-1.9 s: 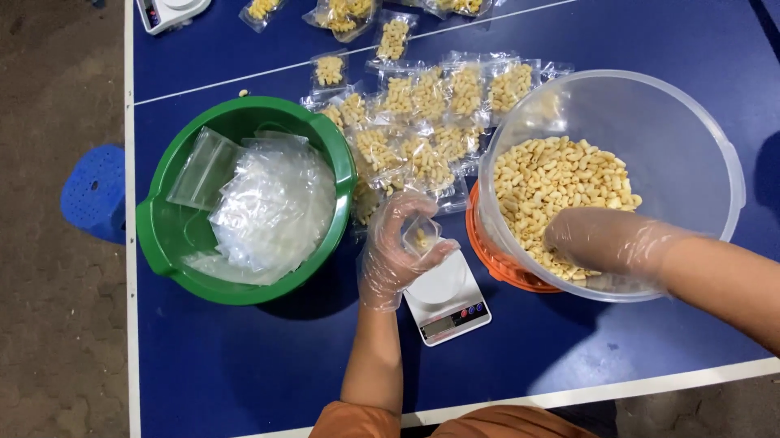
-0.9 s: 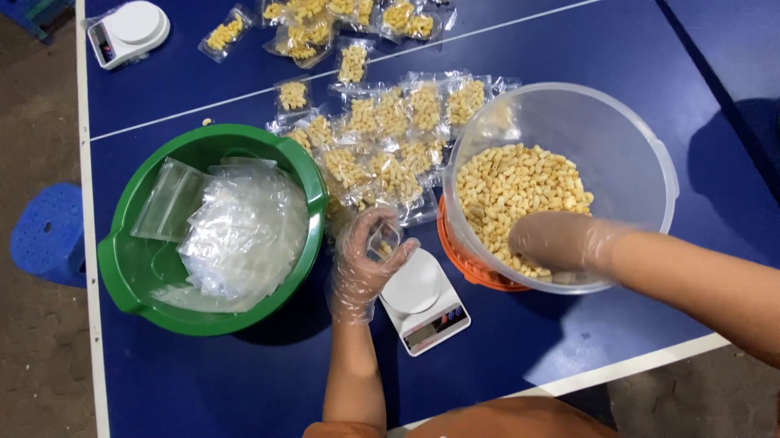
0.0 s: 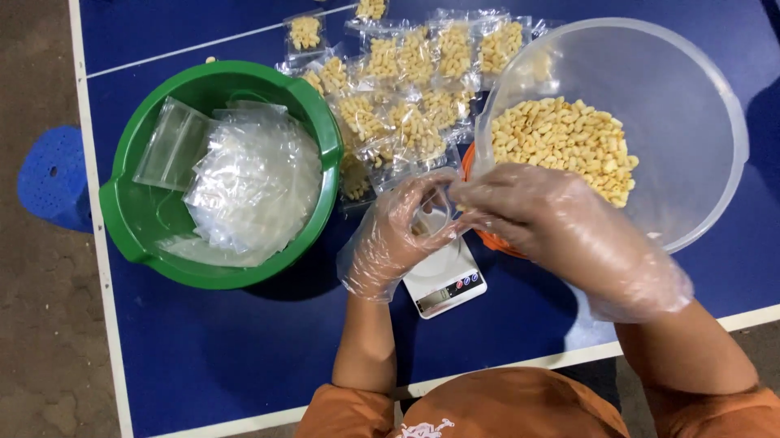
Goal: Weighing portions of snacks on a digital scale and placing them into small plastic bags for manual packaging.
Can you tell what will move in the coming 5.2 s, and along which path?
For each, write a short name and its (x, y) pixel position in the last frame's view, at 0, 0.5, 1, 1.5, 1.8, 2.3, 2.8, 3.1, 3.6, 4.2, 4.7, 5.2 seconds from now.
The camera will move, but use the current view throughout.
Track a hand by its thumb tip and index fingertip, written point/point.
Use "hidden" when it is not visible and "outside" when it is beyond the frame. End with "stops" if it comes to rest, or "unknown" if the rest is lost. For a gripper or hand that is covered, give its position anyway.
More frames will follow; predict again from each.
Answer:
small clear zip bag of snacks: (429, 219) (427, 220) (421, 225) (424, 223) (425, 227) (439, 238) (430, 239) (428, 232) (430, 226) (430, 224) stops
left hand: (469, 220)/(458, 176) (466, 227)/(449, 173) (465, 229)/(447, 178) (467, 227)/(457, 183) (466, 229)/(456, 183) (477, 242)/(476, 194) (472, 244)/(465, 188) (470, 237)/(466, 186) (474, 237)/(464, 182) (467, 226)/(457, 180) (466, 219)/(452, 176) (471, 217)/(450, 175)
right hand: (474, 221)/(451, 191) (469, 220)/(440, 161) (566, 175)/(558, 180) (558, 199)/(562, 214) (539, 163)/(564, 183) (472, 241)/(480, 240) (467, 245)/(443, 248) (536, 135)/(520, 145) (515, 184)/(498, 172) (520, 70)/(536, 114) (471, 156)/(448, 147) (475, 194)/(428, 160)

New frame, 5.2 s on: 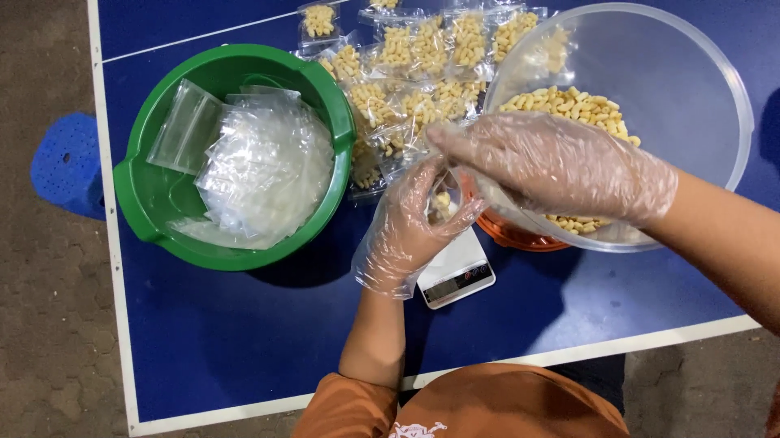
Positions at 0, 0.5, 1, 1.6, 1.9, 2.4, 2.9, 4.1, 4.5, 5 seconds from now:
small clear zip bag of snacks: (442, 201) (436, 195) (438, 196) (444, 203) (445, 206) (450, 211) (457, 217) (438, 219) (443, 220) (446, 230)
large clear plastic tub of snacks: (611, 129) (611, 129) (634, 184) (640, 189) stops
left hand: (480, 199)/(461, 157) (473, 197)/(453, 150) (478, 203)/(455, 151) (481, 209)/(467, 159) (484, 212)/(469, 158) (487, 223)/(465, 166) (476, 239)/(491, 183) (471, 220)/(468, 176) (476, 222)/(473, 177) (486, 226)/(480, 176)
right hand: (485, 177)/(441, 135) (541, 187)/(516, 146) (586, 254)/(557, 218) (561, 230)/(577, 235) (548, 183)/(541, 160) (477, 213)/(438, 154) (477, 234)/(453, 248) (614, 178)/(573, 208) (577, 166)/(562, 138) (466, 232)/(423, 206)

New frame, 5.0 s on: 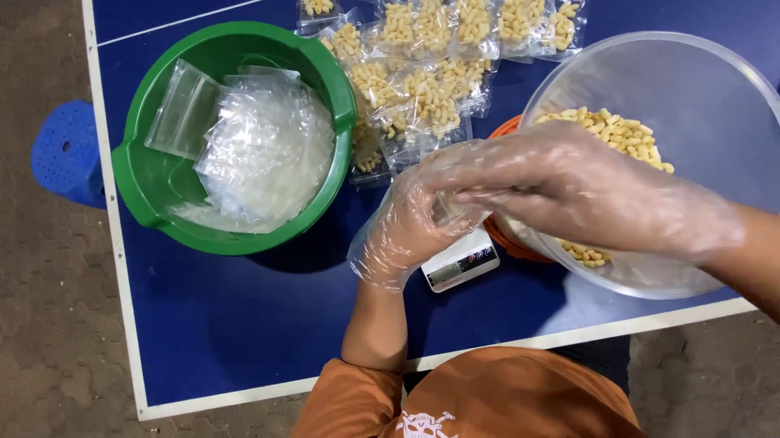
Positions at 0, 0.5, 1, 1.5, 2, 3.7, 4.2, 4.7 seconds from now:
small clear zip bag of snacks: (448, 208) (447, 198) (440, 192) (434, 190) (456, 200) (406, 294) (415, 234) (442, 220)
left hand: (489, 204)/(484, 152) (485, 200)/(472, 150) (472, 189)/(468, 144) (469, 190)/(465, 145) (492, 205)/(491, 152) (360, 298)/(342, 255) (399, 250)/(350, 231) (421, 228)/(384, 197)
right hand: (469, 207)/(424, 182) (463, 186)/(430, 124) (570, 151)/(557, 138) (571, 181)/(585, 184) (525, 182)/(495, 150) unknown

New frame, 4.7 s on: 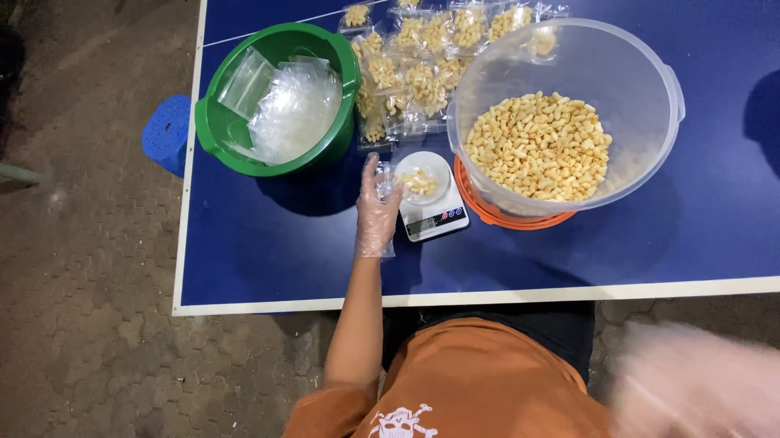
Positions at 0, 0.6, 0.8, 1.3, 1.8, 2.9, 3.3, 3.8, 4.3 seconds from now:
small clear zip bag of snacks: (417, 183) (423, 179) (423, 179) (423, 179) (423, 182) (374, 223) (369, 208) (373, 199) (396, 200)
left hand: (398, 186)/(372, 157) (385, 182)/(356, 169) (360, 184)/(360, 183) (361, 177)/(369, 189) (409, 182)/(397, 177) (381, 206)/(375, 189) (395, 204)/(392, 184) (395, 193)/(392, 170) (418, 196)/(416, 171)
right hand: outside (413, 287)/(422, 293) (413, 288)/(438, 298) (421, 282)/(445, 293) (426, 267)/(446, 281) (487, 216)/(476, 209) (543, 213)/(526, 200) (514, 171)/(537, 182) (535, 163)/(518, 151)

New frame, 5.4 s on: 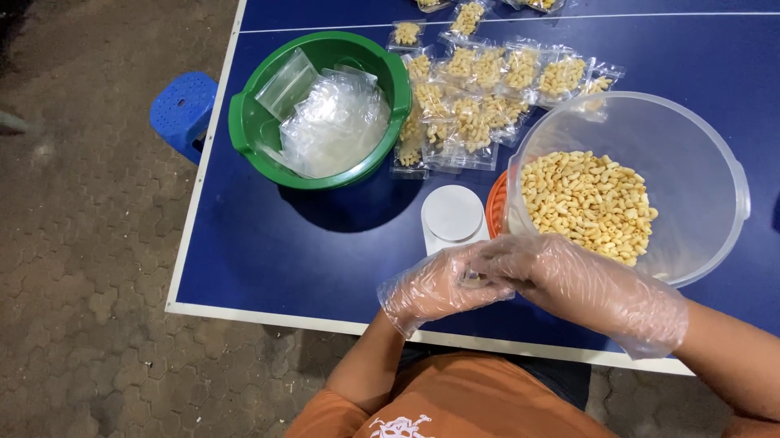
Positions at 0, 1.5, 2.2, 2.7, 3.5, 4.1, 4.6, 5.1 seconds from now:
small clear zip bag of snacks: (473, 279) (447, 218) (447, 218) (447, 218) (447, 218) (420, 194) (436, 246) (459, 259)
left hand: (509, 292)/(521, 245) (421, 194)/(412, 187) (379, 203)/(390, 193) (400, 199)/(404, 197) (416, 207)/(411, 205) (398, 217)/(388, 228) (422, 243)/(412, 225) (453, 258)/(449, 224)
right hand: (490, 282)/(465, 276) (418, 305)/(411, 300) (424, 311)/(444, 323) (437, 315)/(451, 323) (437, 307)/(472, 314) (452, 306)/(471, 318) (441, 272)/(463, 210) (463, 258)/(463, 251)

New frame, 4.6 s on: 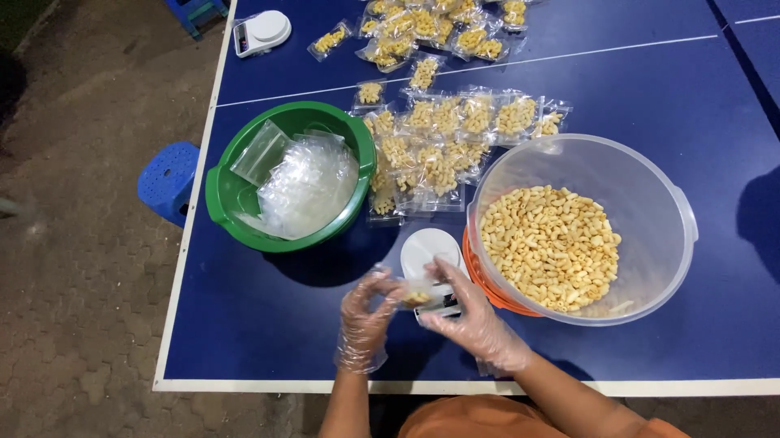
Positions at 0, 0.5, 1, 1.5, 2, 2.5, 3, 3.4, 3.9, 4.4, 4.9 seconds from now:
small clear zip bag of snacks: (414, 296) (439, 306) (426, 323) (414, 342) (396, 263) (420, 208) (424, 151) (433, 150) stops
left hand: (402, 293)/(389, 277) (433, 305)/(424, 273) (425, 302)/(424, 282) (414, 309)/(417, 308) (363, 241)/(367, 250) (386, 204)/(388, 209) (431, 174)/(421, 175) (440, 178)/(424, 173) (427, 193)/(419, 180) (342, 191)/(310, 170) (330, 191)/(302, 175)
right hand: (422, 322)/(436, 256) (442, 304)/(442, 297) (437, 309)/(439, 306) (439, 322)/(442, 340) (435, 313)/(429, 330) (428, 316)/(434, 334) (432, 318)/(433, 332) (432, 318)/(446, 333) (435, 319)/(432, 330) stops

